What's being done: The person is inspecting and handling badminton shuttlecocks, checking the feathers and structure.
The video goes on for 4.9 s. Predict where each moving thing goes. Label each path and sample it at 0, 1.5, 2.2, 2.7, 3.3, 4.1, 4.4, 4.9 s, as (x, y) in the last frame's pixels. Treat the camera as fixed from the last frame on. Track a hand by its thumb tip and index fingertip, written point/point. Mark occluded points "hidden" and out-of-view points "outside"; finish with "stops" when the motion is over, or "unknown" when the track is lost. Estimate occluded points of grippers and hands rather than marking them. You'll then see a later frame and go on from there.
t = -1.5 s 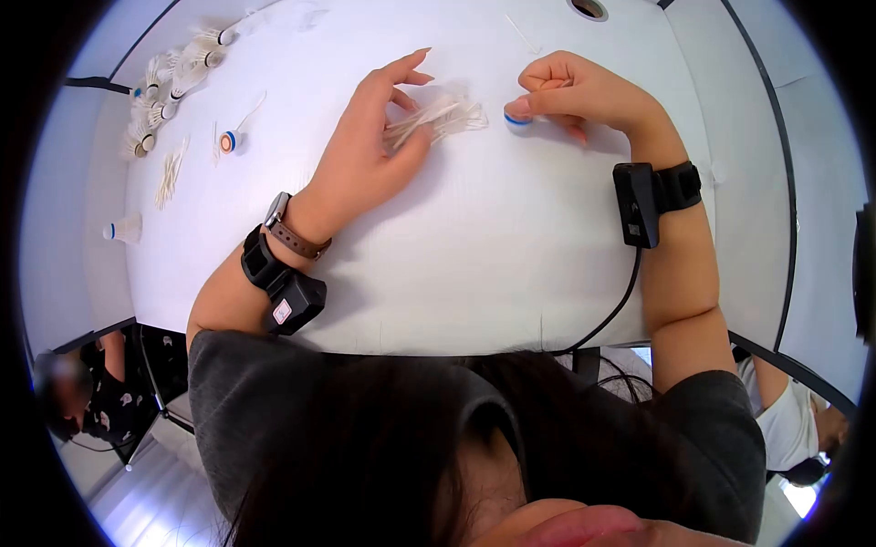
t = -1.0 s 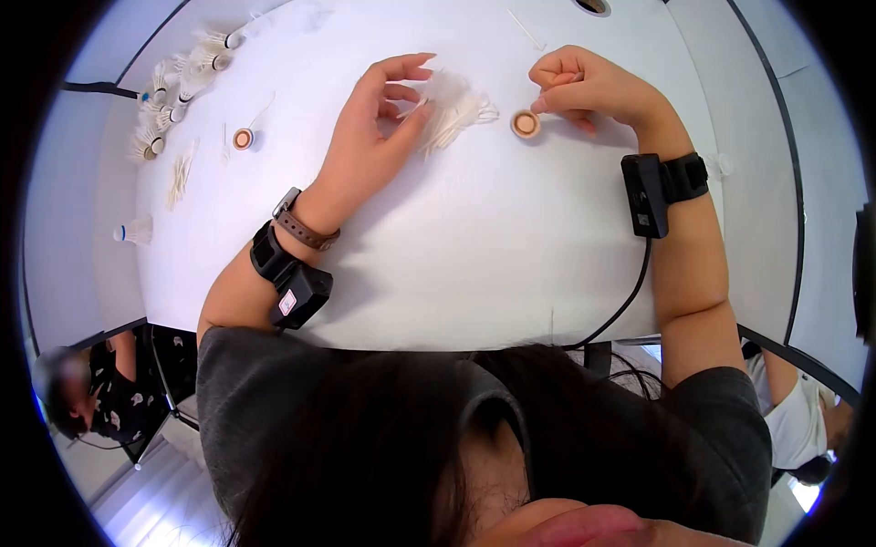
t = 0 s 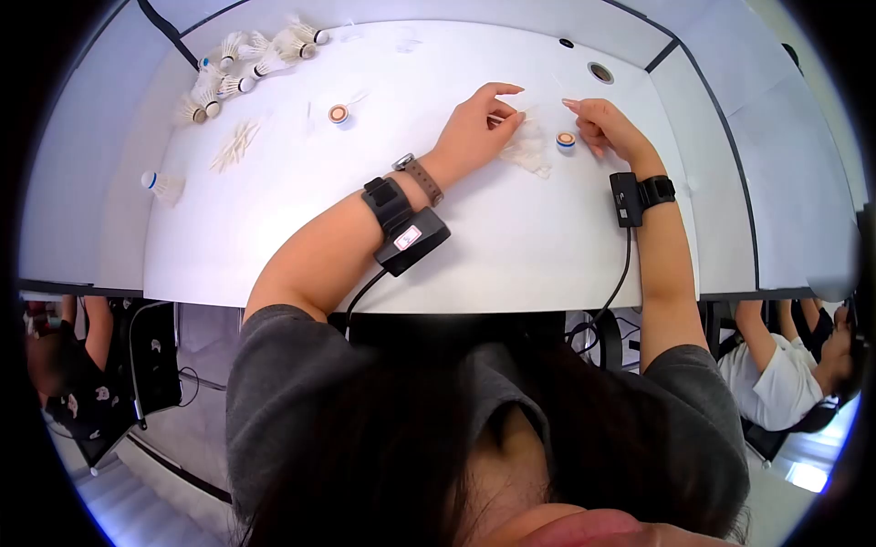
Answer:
white plastic shuttlecock frame: hidden (561, 58) (561, 58) hidden hidden (436, 100) (424, 103) (424, 103)
bunch of loose white feathers: (527, 148) (511, 133) stops
left hand: (522, 119)/(518, 94) (546, 185)/(565, 145) (547, 185)/(562, 152) (548, 185)/(561, 152) (549, 175)/(566, 139) (545, 214)/(561, 195) (547, 209)/(571, 184) (540, 147)/(540, 91)
right hand: (566, 101)/(596, 123) (675, 168)/(674, 150) (635, 126)/(648, 119) (603, 58)/(638, 67) (622, 74)/(640, 87) (445, 110)/(438, 78) (450, 82)/(439, 47) (566, 125)/(577, 123)

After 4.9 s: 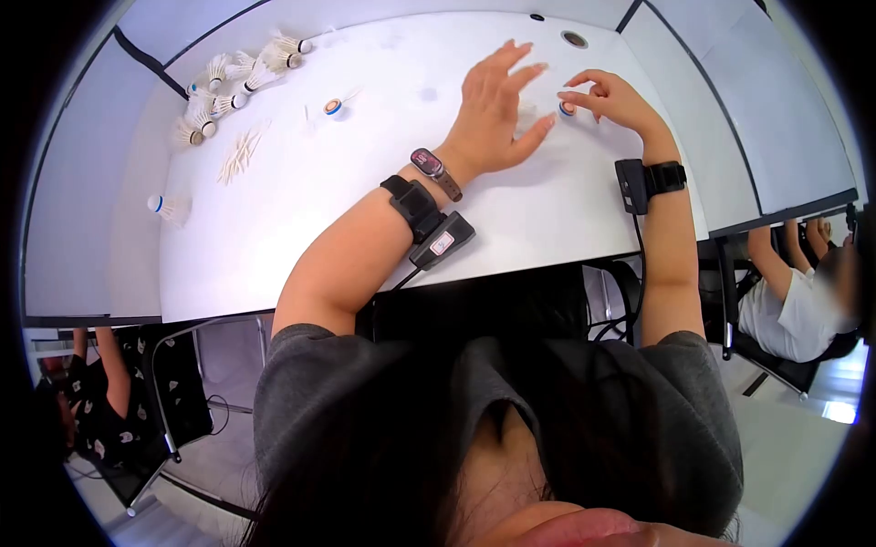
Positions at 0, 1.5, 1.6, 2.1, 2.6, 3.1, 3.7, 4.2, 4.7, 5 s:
white shuttlecock cork with blue band: (567, 108) (510, 84) (508, 80) (505, 78) (530, 99) (524, 92) (532, 111) (533, 124) (535, 123) (533, 116)
white plastic shuttlecock frame: hidden (565, 116) (561, 108) (541, 81) (542, 79) (531, 76) (531, 91) (533, 105) stops
left hand: (548, 119)/(543, 66) (531, 85)/(518, 76) (530, 87)/(519, 72) (524, 91)/(511, 56) (541, 113)/(529, 74) (538, 104)/(520, 72) (555, 126)/(529, 63) (555, 139)/(531, 94) (553, 136)/(541, 92) (540, 129)/(544, 94)
right hand: (565, 97)/(574, 94) (588, 74)/(544, 79) (593, 73)/(548, 75) (613, 76)/(574, 48) (581, 65)/(571, 46) (547, 166)/(574, 53) (597, 119)/(603, 39) (613, 96)/(597, 43) (612, 89)/(592, 47) (630, 86)/(583, 44)

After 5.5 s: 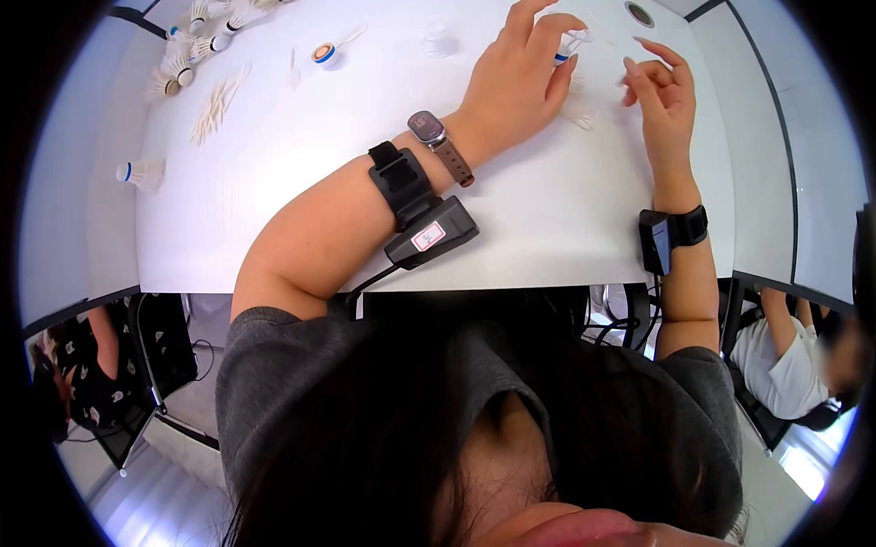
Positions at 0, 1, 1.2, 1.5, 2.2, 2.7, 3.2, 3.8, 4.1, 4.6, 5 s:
white shuttlecock cork with blue band: (561, 57) (555, 71) (554, 73) (556, 81) hidden hidden hidden (531, 53) (535, 51) (527, 55) hidden
white plastic shuttlecock frame: (572, 40) (519, 22) (537, 38) (564, 65) hidden hidden (550, 43) (543, 36) (554, 41) (542, 37) (541, 47)
bunch of loose white feathers: (576, 107) (576, 107) (579, 95) (579, 90) (582, 75) stops
single white feather: hidden hidden hidden hidden hidden (581, 59) (571, 51) (591, 36) (614, 36) (609, 54) (600, 50)
left hand: (579, 53)/(575, 28) (532, 15)/(532, 9) (550, 25)/(569, 34) (554, 28)/(577, 40) (562, 28)/(564, 53) (556, 32)/(562, 57) (551, 25)/(565, 33) (573, 46)/(548, 10) (575, 59)/(562, 22) (558, 44)/(565, 25) (552, 72)/(557, 40)
right hand: (627, 67)/(636, 46) (570, 136)/(587, 48) (574, 124)/(588, 53) (582, 109)/(581, 72) (604, 78)/(611, 71) (580, 61)/(616, 69) (576, 59)/(586, 60) (591, 41)/(598, 46) (605, 36)/(610, 39) (594, 50)/(597, 52) (604, 46)/(590, 46)

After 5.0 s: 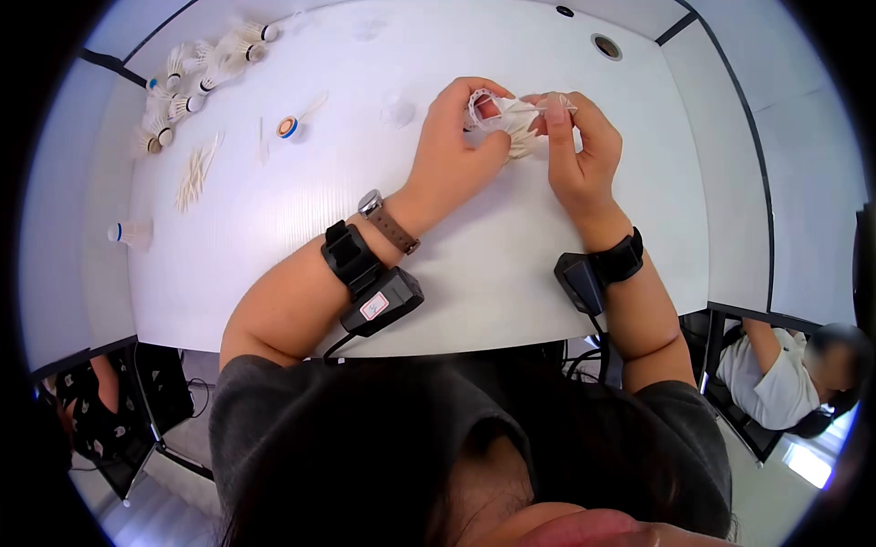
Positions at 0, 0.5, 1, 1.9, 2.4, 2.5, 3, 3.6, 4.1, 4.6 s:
white plastic shuttlecock frame: (485, 108) (486, 109) (488, 108) (491, 114) (496, 120) (499, 123) (502, 121) (511, 131) hidden hidden
left hand: (496, 134)/(501, 98) (493, 134)/(500, 95) (491, 132)/(501, 91) (495, 136)/(502, 96) (499, 139)/(514, 100) (500, 142)/(517, 101) (503, 145)/(521, 98) (503, 151)/(529, 102) (513, 157)/(562, 128) (511, 150)/(553, 116)
right hand: (545, 103)/(532, 104) (549, 99)/(532, 107) (555, 100)/(540, 123) (549, 98)/(529, 121) (559, 93)/(534, 122) (558, 93)/(537, 123) (552, 96)/(534, 127) (579, 104)/(549, 95) (607, 90)/(559, 118) (570, 79)/(556, 94)

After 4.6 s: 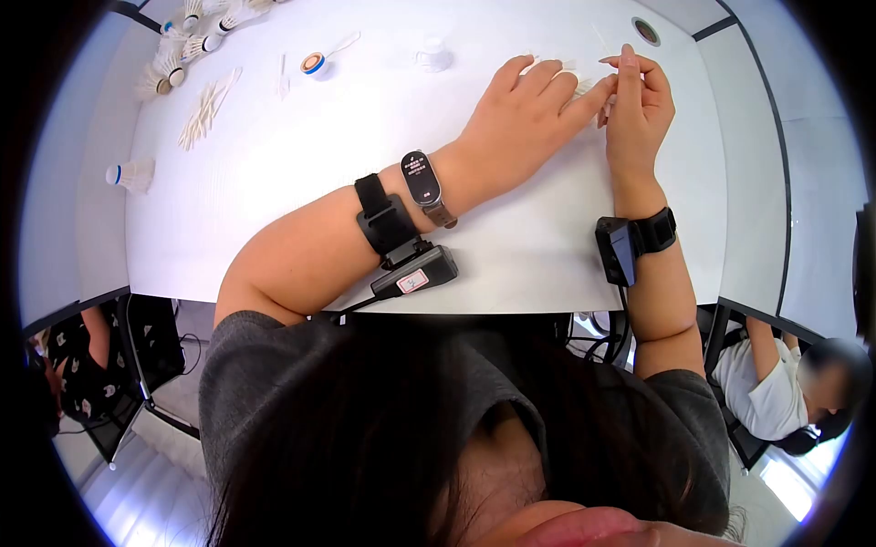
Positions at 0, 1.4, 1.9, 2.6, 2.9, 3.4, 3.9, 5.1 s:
white plastic shuttlecock frame: hidden (553, 83) (563, 98) (555, 86) (556, 83) (544, 74) (539, 72) (557, 80)
single white feather: hidden (590, 76) (597, 89) (576, 73) (576, 73) (579, 64) (578, 63) (591, 70)
left hand: (557, 111)/(606, 84) (547, 101)/(554, 25) (540, 114)/(588, 47) (539, 105)/(570, 39) (540, 105)/(566, 38) (542, 95)/(563, 53) (539, 89)/(560, 55) (557, 100)/(578, 61)
right hand: (626, 52)/(609, 64) (634, 82)/(603, 71) (624, 82)/(592, 79) (590, 62)/(591, 76) (588, 61)/(591, 75) (608, 50)/(587, 55) (602, 61)/(582, 69) (598, 68)/(593, 75)

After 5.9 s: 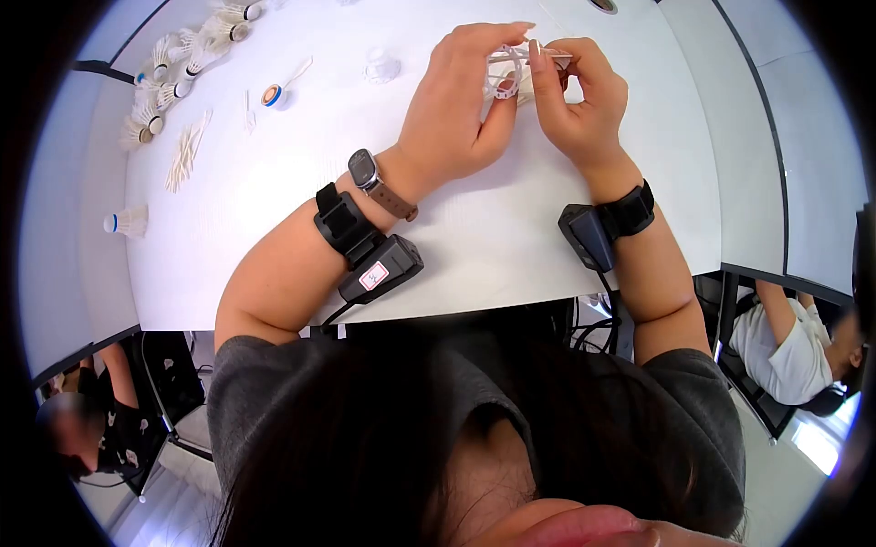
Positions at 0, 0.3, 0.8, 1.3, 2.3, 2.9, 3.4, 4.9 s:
left hand: (500, 85)/(529, 30) (506, 95)/(526, 36) (511, 98)/(525, 43) (496, 84)/(519, 33) (518, 114)/(549, 57) (537, 123)/(564, 81) (536, 120)/(563, 96) (480, 85)/(507, 13)
right hand: (529, 54)/(538, 56) (526, 57)/(532, 56) (529, 59)/(534, 51) (522, 58)/(528, 63) (433, 150)/(423, 93) (434, 230)/(377, 112) (435, 207)/(415, 84) (558, 152)/(557, 109)

